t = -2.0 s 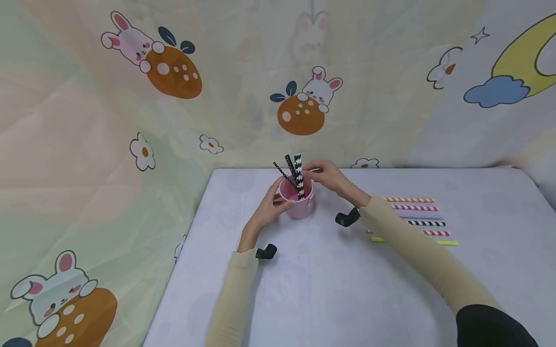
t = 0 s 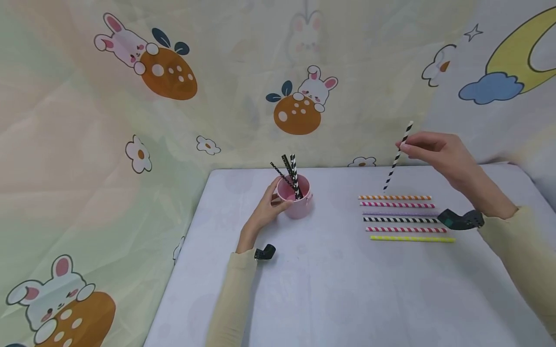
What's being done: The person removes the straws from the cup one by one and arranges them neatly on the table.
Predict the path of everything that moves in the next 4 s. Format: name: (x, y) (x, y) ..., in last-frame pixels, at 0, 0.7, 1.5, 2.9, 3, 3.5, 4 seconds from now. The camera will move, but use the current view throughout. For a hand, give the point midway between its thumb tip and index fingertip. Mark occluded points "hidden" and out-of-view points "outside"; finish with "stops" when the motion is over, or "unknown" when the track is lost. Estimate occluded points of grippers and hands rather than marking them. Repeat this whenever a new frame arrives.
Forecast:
black and white striped straw: (398, 155) (449, 175) (470, 194) (476, 198) stops
right hand: (405, 148) (438, 175) (453, 197) (462, 198) (458, 195) (419, 182) (371, 175)

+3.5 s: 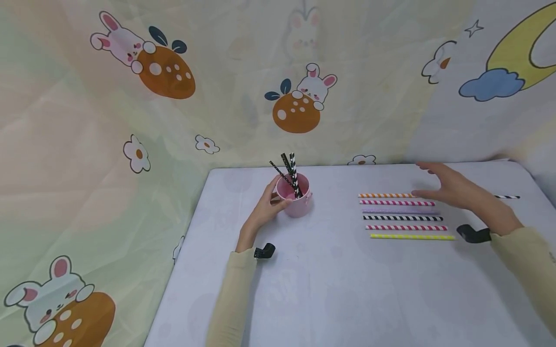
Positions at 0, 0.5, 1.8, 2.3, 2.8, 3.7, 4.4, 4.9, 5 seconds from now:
black and white striped straw: (295, 174) (295, 174) (295, 174) (295, 175) (296, 174) (308, 157) (359, 152) (386, 165) (393, 167)
right hand: (419, 180) (371, 173) (302, 168) (296, 171) (296, 169) (312, 145) (363, 139) (385, 157) (390, 163)

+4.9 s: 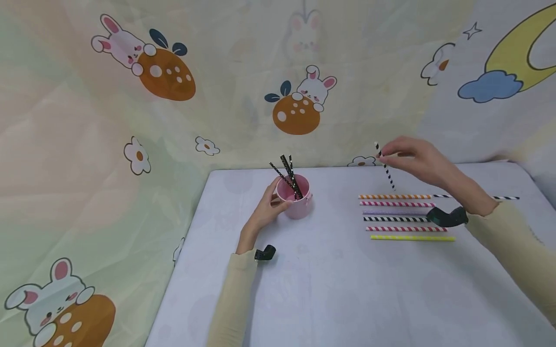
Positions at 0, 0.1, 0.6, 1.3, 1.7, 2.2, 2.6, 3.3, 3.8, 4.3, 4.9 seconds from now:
black and white striped straw: (386, 167) (393, 169) (438, 183) (477, 199) (481, 203) stops
right hand: (384, 158) (389, 164) (425, 188) (463, 202) (470, 206) (468, 207) (468, 208) (449, 192) (407, 186) (364, 182) (312, 173)

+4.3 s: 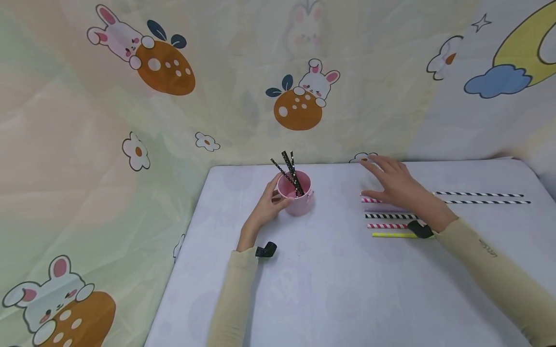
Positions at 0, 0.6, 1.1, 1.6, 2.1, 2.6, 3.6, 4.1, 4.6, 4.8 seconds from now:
black straw with white pattern: (295, 173) (295, 173) (294, 173) (294, 173) (297, 169) (306, 158) (381, 167) (426, 189) (477, 197) (493, 202)
right hand: (366, 179) (314, 170) (297, 168) (294, 167) (297, 163) (310, 146) (384, 158) (422, 187) (471, 197) (483, 203)

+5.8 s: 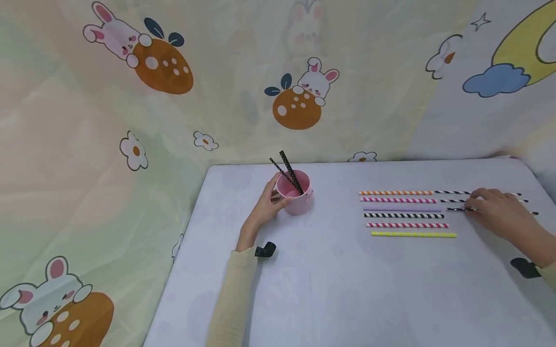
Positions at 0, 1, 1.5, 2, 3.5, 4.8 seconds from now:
right hand: (476, 214) (468, 205) (428, 188) (374, 180) (291, 169) (288, 160)

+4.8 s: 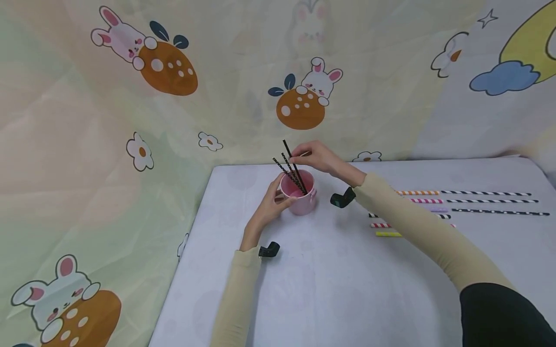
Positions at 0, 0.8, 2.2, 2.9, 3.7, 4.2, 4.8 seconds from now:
solid black straw: (295, 167) (307, 140) (400, 171) (478, 197) (507, 219) stops
right hand: (292, 160) (308, 130) (402, 165) (464, 200) (494, 223) stops

